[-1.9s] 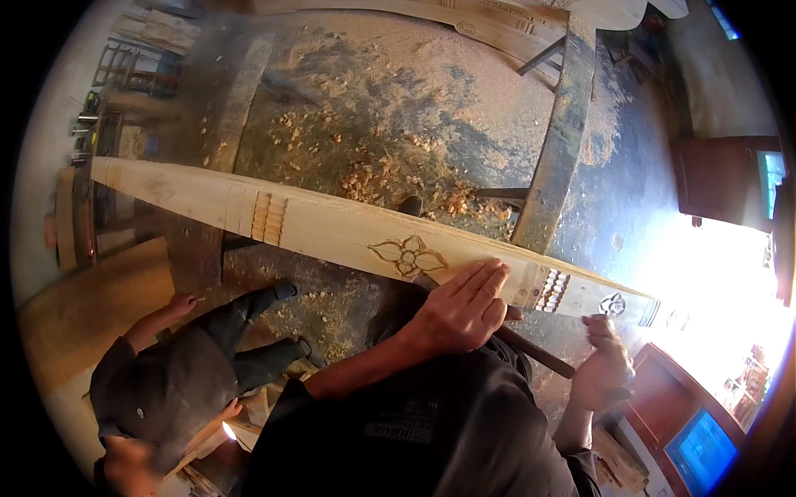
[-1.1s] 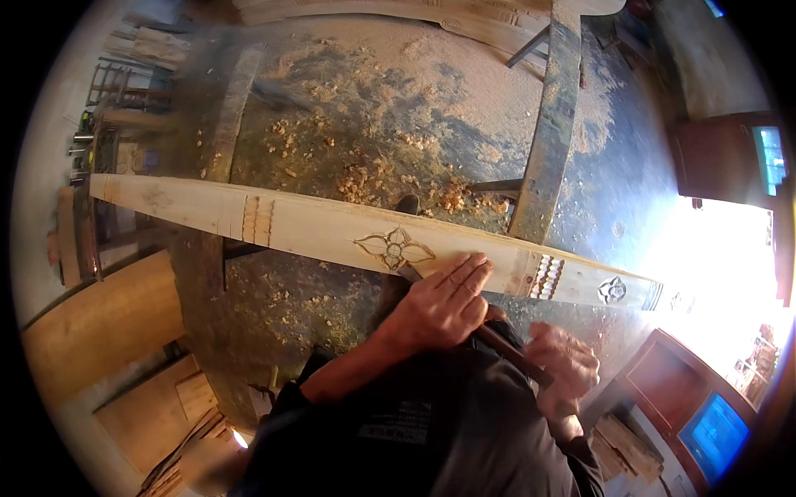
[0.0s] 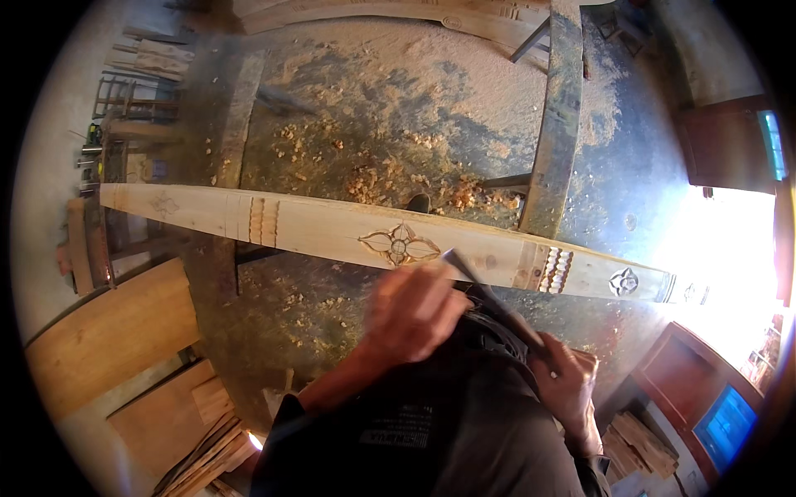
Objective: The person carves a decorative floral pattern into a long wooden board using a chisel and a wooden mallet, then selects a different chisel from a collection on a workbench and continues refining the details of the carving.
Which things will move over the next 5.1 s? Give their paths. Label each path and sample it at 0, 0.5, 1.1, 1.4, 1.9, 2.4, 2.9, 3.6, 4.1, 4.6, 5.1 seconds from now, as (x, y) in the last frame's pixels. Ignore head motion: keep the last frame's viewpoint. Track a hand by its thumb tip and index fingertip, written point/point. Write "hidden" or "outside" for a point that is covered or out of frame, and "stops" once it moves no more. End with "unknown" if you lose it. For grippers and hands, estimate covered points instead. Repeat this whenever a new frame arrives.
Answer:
long wooden-handled chisel: (505, 316) (498, 314) (481, 319) (478, 318) (479, 317) (480, 318) (479, 316) (476, 318) (478, 319) (472, 317) (464, 326)
left hand: (467, 303)/(457, 290) (377, 256)/(364, 258) (444, 295)/(440, 274) (434, 292)/(439, 271) (438, 291)/(440, 273) (439, 292)/(443, 272) (438, 290)/(441, 273) (438, 293)/(440, 278) (436, 294)/(441, 275) (432, 294)/(437, 274) (426, 295)/(427, 282)
right hand: (532, 359)/(539, 334) (535, 358)/(539, 333) (523, 359)/(519, 329) (523, 359)/(520, 328) (523, 359)/(522, 328) (526, 360)/(523, 329) (524, 357)/(522, 327) (524, 361)/(520, 332) (523, 361)/(520, 330) (516, 360)/(513, 332) (515, 366)/(512, 340)

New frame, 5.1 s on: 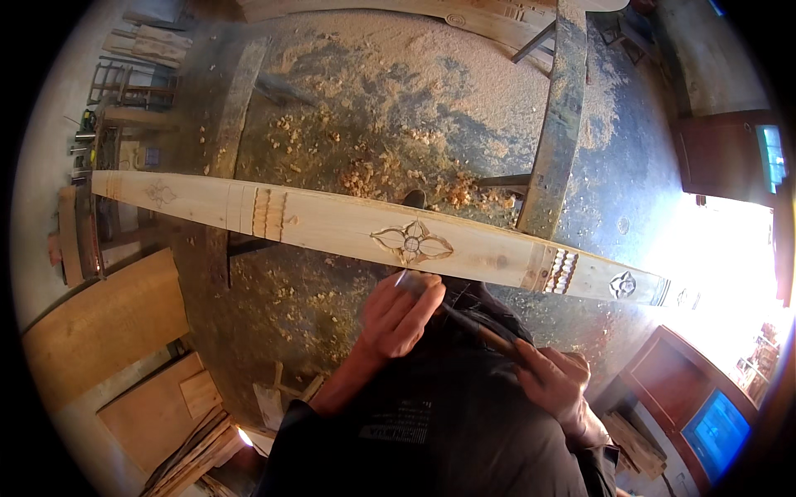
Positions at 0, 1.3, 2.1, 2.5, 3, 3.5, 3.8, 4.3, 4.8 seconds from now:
long wooden-handled chisel: (473, 326) (479, 319) (480, 317) (476, 317) (483, 316) (482, 314) stops
right hand: (520, 365)/(520, 340) (521, 357)/(515, 331) (520, 357)/(517, 332) (519, 357)/(512, 333) (526, 358)/(519, 333) (525, 353)/(516, 332) (530, 354)/(522, 333) (535, 353)/(525, 329) (537, 347)/(527, 323)

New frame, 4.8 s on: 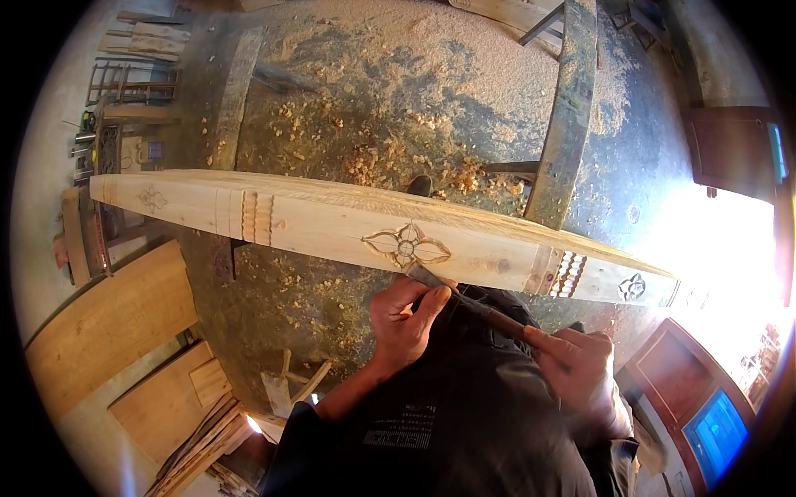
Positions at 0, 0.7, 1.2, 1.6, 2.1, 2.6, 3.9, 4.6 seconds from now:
long wooden-handled chisel: (488, 314) (492, 295) (485, 316) (485, 317) (488, 335) (447, 362) (427, 351) (419, 353)
left hand: (445, 289)/(447, 285) (448, 286)/(448, 287) (457, 303)/(456, 292) (450, 298)/(447, 293) (463, 355)/(469, 342) (440, 363)/(475, 367) (414, 376)/(435, 359) (408, 388)/(420, 361)
right hand: (539, 353)/(528, 329) (552, 324)/(538, 309) (538, 356)/(529, 337) (536, 354)/(526, 331) (528, 376)/(527, 352) (456, 406)/(467, 385) (424, 405)/(437, 385) (417, 410)/(430, 392)

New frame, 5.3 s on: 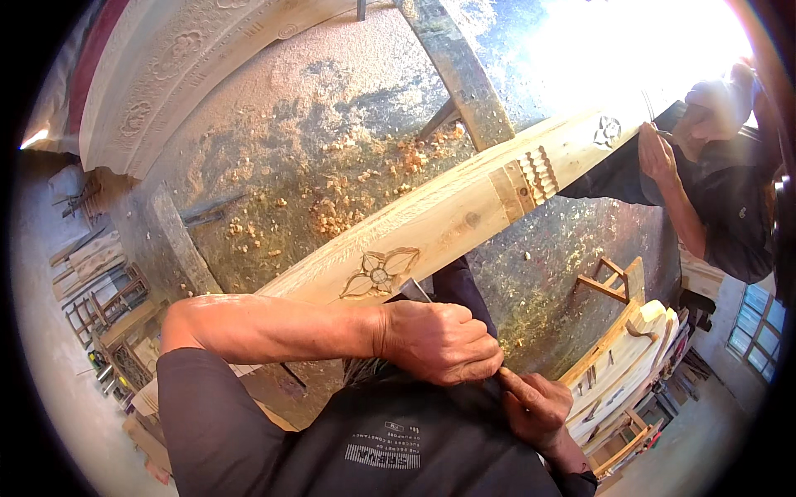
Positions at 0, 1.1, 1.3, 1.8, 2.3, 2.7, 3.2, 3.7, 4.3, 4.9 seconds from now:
long wooden-handled chisel: (469, 344) (483, 328) (485, 327) (479, 323) (495, 314) (496, 313) (508, 309) (510, 310) (496, 320) (490, 322)
left hand: (476, 364)/(494, 350) (491, 344)/(516, 327) (492, 347)/(512, 330) (488, 344)/(513, 327) (507, 331)/(532, 310) (511, 327)/(529, 307) (516, 324)/(522, 310) (520, 328)/(525, 307) (502, 325)/(515, 312) (501, 333)/(514, 316)
right hand: (508, 388)/(500, 369) (535, 363)/(522, 343) (536, 366)/(524, 347) (529, 365)/(515, 345) (544, 351)/(534, 329) (549, 343)/(537, 321) (616, 382)/(575, 322) (665, 344)/(618, 305) (576, 354)/(571, 316) (534, 351)/(527, 332)

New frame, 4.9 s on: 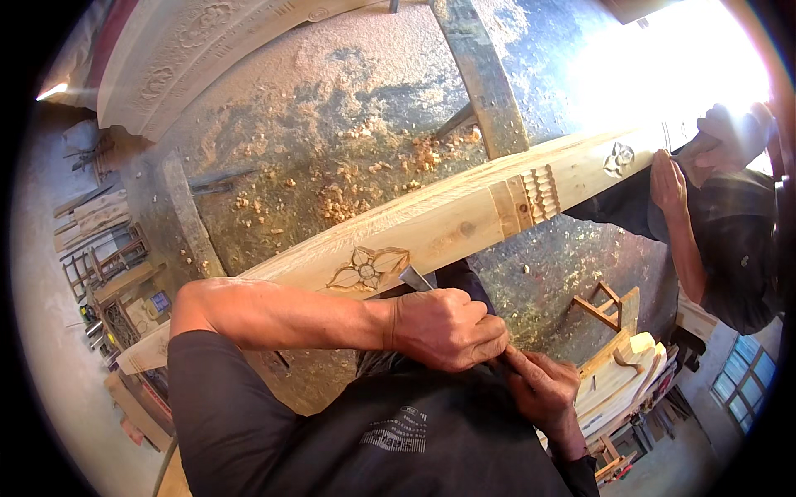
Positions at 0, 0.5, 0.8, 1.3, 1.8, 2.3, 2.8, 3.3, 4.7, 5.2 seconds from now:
left hand: (481, 343)/(496, 329) (482, 348)/(493, 331) (489, 364)/(504, 332) (497, 335)/(522, 318) (489, 353)/(514, 338) (492, 350)/(519, 336) (499, 346)/(518, 328) (500, 342)/(518, 320) (497, 352)/(525, 338) (499, 347)/(526, 320)
right hand: (513, 366)/(507, 346) (516, 368)/(508, 347) (513, 367)/(505, 343) (525, 351)/(519, 334) (514, 371)/(510, 355) (515, 371)/(510, 350) (524, 361)/(519, 344) (530, 355)/(521, 337) (519, 370)/(515, 352) (524, 351)/(519, 336)

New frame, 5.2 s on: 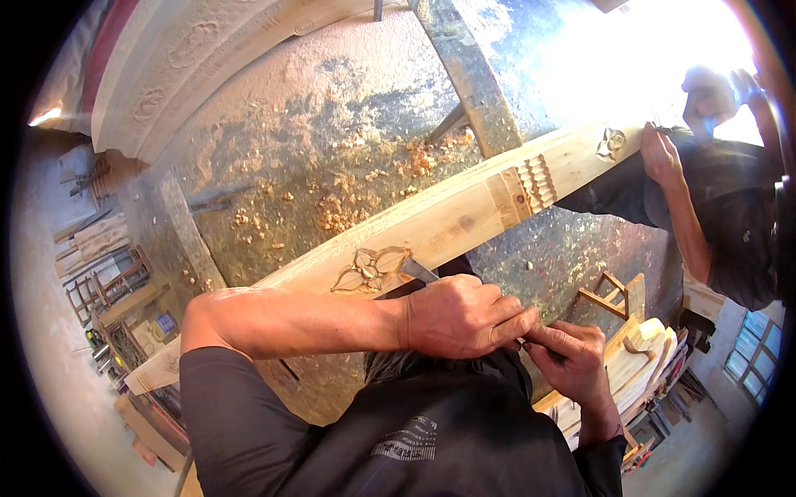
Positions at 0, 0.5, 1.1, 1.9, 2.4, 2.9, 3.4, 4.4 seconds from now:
long wooden-handled chisel: (485, 313) (476, 328) (539, 289) (476, 330) (477, 329) (472, 322) (468, 336) (463, 339)
left hand: (508, 340)/(532, 311) (502, 349)/(528, 336) (421, 320)/(426, 281) (475, 349)/(498, 337) (476, 346)/(500, 335) (479, 342)/(498, 325) (470, 352)/(496, 340) (480, 382)/(482, 347)
right hand: (533, 343)/(527, 328) (521, 359)/(520, 350) (560, 341)/(565, 316) (513, 375)/(509, 354) (516, 374)/(511, 350) (513, 359)/(509, 337) (509, 375)/(502, 354) (503, 382)/(498, 357)

